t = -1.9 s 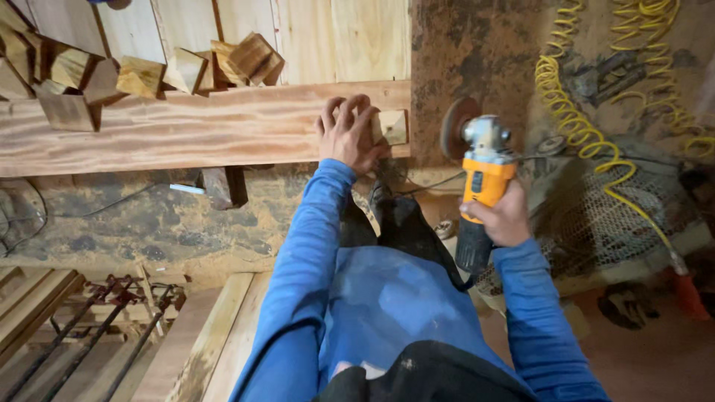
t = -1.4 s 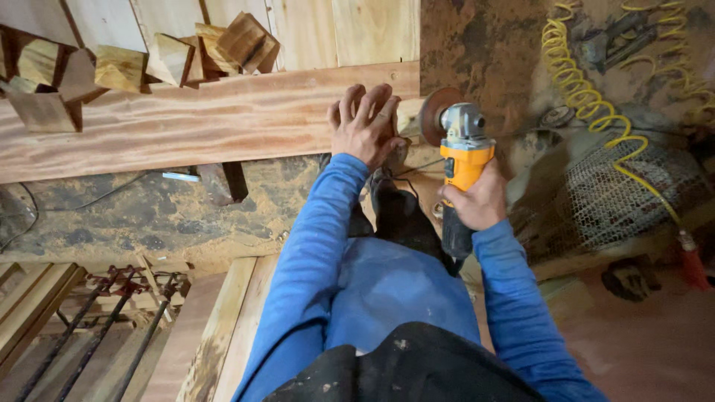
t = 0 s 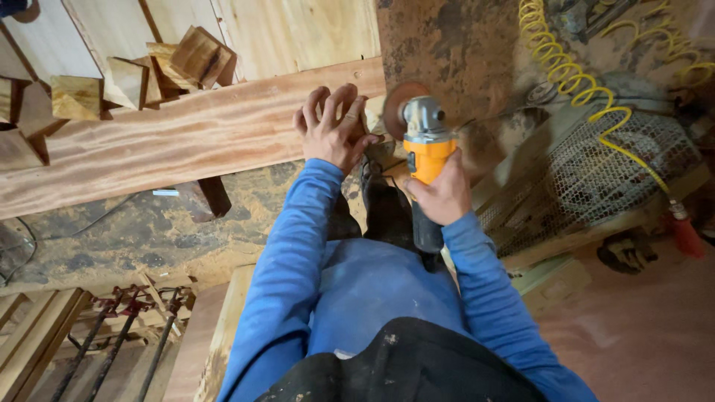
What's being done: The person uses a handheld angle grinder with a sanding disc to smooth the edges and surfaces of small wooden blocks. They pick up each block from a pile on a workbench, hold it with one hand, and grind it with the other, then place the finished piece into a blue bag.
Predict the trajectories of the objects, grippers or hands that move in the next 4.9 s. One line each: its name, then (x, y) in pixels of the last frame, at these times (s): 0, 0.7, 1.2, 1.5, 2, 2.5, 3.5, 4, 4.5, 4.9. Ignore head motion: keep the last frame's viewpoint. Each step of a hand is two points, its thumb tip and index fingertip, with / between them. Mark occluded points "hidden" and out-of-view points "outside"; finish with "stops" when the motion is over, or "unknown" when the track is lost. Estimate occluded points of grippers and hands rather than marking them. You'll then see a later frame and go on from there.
orange angle grinder with sanding disc: (428, 160) (460, 166) (433, 157) (436, 153) (432, 158) (451, 157) (439, 151) (439, 157) (443, 158) (456, 160)
pale pyramid-shaped wooden block: (377, 115) (371, 107) (377, 118) (378, 116) (378, 119) (364, 108) (377, 114) (377, 112) (375, 115) (364, 105)
left hand: (376, 140)/(363, 98) (375, 125)/(350, 102) (373, 145)/(361, 103) (373, 143)/(361, 101) (374, 144)/(362, 102) (352, 123)/(333, 90) (357, 134)/(362, 98) (362, 136)/(363, 99) (369, 135)/(360, 95) (374, 135)/(337, 106)
right hand: (413, 180)/(442, 148) (438, 181)/(461, 153) (415, 178)/(443, 145) (418, 175)/(445, 142) (414, 178)/(448, 146) (430, 175)/(458, 148) (419, 173)/(450, 141) (418, 176)/(450, 142) (422, 175)/(455, 149) (435, 178)/(460, 153)

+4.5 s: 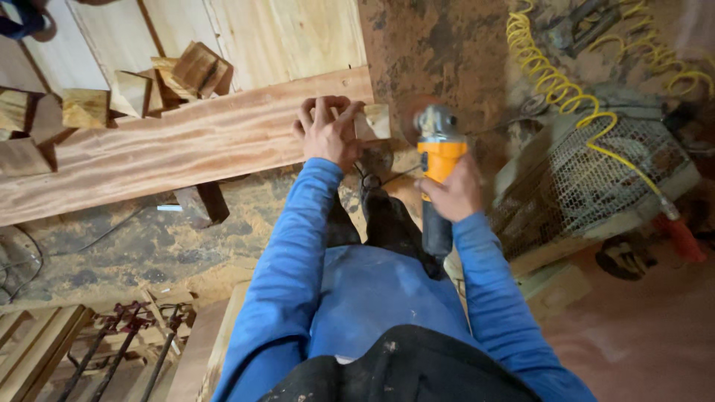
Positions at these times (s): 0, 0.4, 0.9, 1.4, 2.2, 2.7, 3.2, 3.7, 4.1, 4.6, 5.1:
orange angle grinder with sanding disc: (440, 163) (453, 164) (417, 158) (427, 153) (411, 157) (411, 158) (458, 167) (433, 182) (429, 167) (428, 163) (429, 159)
pale pyramid-shaped wooden block: (373, 122) (363, 113) (362, 119) (364, 120) (358, 121) (359, 119) (364, 118) (373, 121) stops
left hand: (368, 141)/(358, 103) (373, 141)/(337, 114) (353, 141)/(350, 107) (346, 143)/(351, 110) (349, 139)/(352, 107) (356, 142)/(355, 106) (368, 139)/(351, 97) (362, 143)/(370, 113) stops
right hand: (421, 179)/(452, 154) (432, 182)/(457, 157) (403, 179)/(429, 149) (407, 175)/(436, 146) (397, 176)/(424, 143) (395, 181)/(427, 153) (449, 179)/(450, 160) (439, 189)/(420, 184) (434, 175)/(416, 177) (431, 171)/(416, 177) (430, 167)/(415, 168)

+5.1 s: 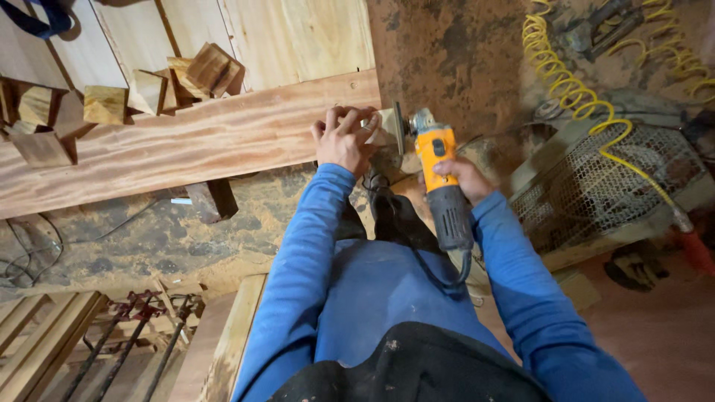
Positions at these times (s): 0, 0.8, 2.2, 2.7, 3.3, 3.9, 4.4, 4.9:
orange angle grinder with sanding disc: (438, 163) (441, 170) (436, 157) (456, 157) (441, 174) (438, 155) (456, 138) (450, 168)
pale pyramid-shaped wooden block: (382, 126) (376, 127) (382, 125) (372, 129) (385, 125) (385, 127) (368, 131) (386, 127)
left hand: (371, 147)/(377, 118) (374, 141)/(363, 115) (369, 149)/(372, 123) (373, 147)/(350, 111) (374, 146)/(376, 121) (374, 145)/(377, 121) (359, 139)/(371, 104) (373, 148)/(378, 120)
right hand: (439, 172)/(425, 172) (444, 177)/(427, 177) (438, 162)/(421, 167) (460, 164)/(440, 161) (445, 180)/(427, 184) (440, 160)/(423, 163) (462, 143)/(438, 136) (452, 176)/(434, 179)

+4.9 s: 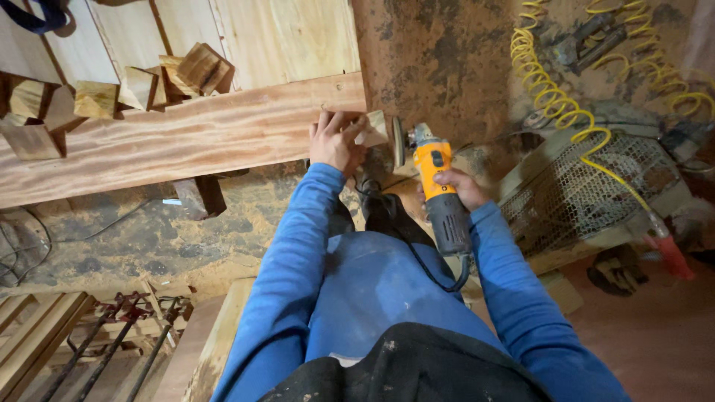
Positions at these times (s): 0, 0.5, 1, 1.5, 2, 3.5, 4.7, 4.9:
orange angle grinder with sanding disc: (436, 171) (426, 169) (423, 142) (455, 158) (445, 166) (482, 186) hidden hidden
pale pyramid-shaped wooden block: (373, 128) (371, 130) (372, 131) (351, 138) (367, 131) hidden hidden hidden
pale pyramid-shaped wooden block: (137, 88) (137, 88) (137, 88) (137, 88) (137, 88) (173, 99) (320, 153) (326, 159)
left hand: (360, 148)/(365, 121) (357, 149)/(364, 123) (357, 151)/(365, 125) (350, 147)/(351, 121) (368, 156)/(345, 115) (199, 114)/(196, 82) (330, 166)/(316, 139) (333, 158)/(322, 137)
right hand: (438, 178)/(421, 181) (430, 173)/(414, 175) (428, 148)/(411, 150) (471, 166)/(437, 153) (459, 175)/(429, 167) (496, 203)/(470, 180) (367, 131)/(356, 115) (336, 131)/(329, 113)

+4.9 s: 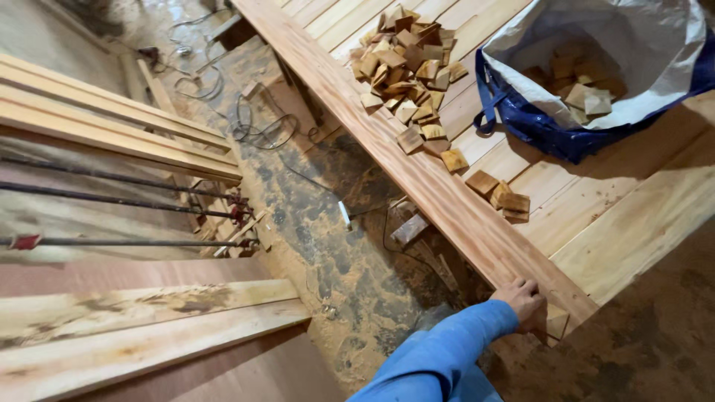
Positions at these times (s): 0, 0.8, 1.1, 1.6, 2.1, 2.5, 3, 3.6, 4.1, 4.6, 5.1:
pale pyramid-shaped wooden block: (555, 323) (620, 341) (623, 330) (618, 331) (624, 338) (624, 338) (623, 335) (626, 335) (617, 321) (611, 343) (627, 353)
left hand: (535, 317)/(548, 299) (576, 337)/(622, 317) (577, 333)/(621, 311) (576, 334)/(622, 316) (579, 337)/(620, 317) (579, 337)/(620, 317) (580, 336)/(619, 316) (579, 330)/(621, 312) (603, 346)/(588, 298) (570, 336)/(601, 316) (581, 349)/(618, 332)
right hand: (604, 329)/(605, 311) outside outside (582, 397)/outside outside (590, 398)/outside (585, 393)/outside outside outside outside outside

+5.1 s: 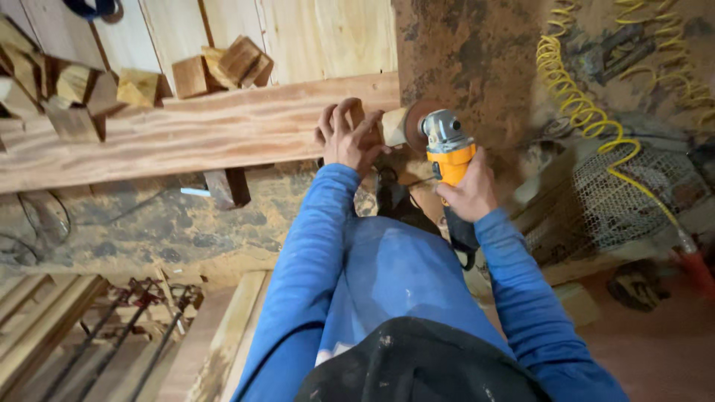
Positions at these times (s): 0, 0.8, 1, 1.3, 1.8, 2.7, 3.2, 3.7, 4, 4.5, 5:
orange angle grinder with sanding disc: (451, 163) (449, 164) (435, 161) (444, 161) (441, 161) (457, 162) (447, 155) (431, 153) (447, 158) (445, 150) (439, 148)
pale pyramid-shaped wooden block: (393, 126) (395, 130) (388, 129) (394, 131) (391, 129) (374, 120) (387, 120) (379, 126) (388, 120) stops
left hand: (382, 152)/(380, 116) (371, 141)/(380, 114) (370, 142)/(381, 115) (371, 143)/(381, 116) (370, 146)/(379, 115) (369, 135)/(356, 113) (369, 143)/(370, 105) (367, 139)/(373, 108) (373, 140)/(375, 107) (378, 140)/(375, 107) (369, 141)/(375, 109)
right hand: (437, 183)/(465, 154) (436, 183)/(465, 149) (425, 182)/(466, 143) (430, 182)/(468, 148) (428, 181)/(460, 149) (441, 177)/(473, 148) (432, 172)/(461, 142) (420, 175)/(451, 138) (431, 175)/(463, 147) (428, 166)/(467, 131) (425, 172)/(460, 138)

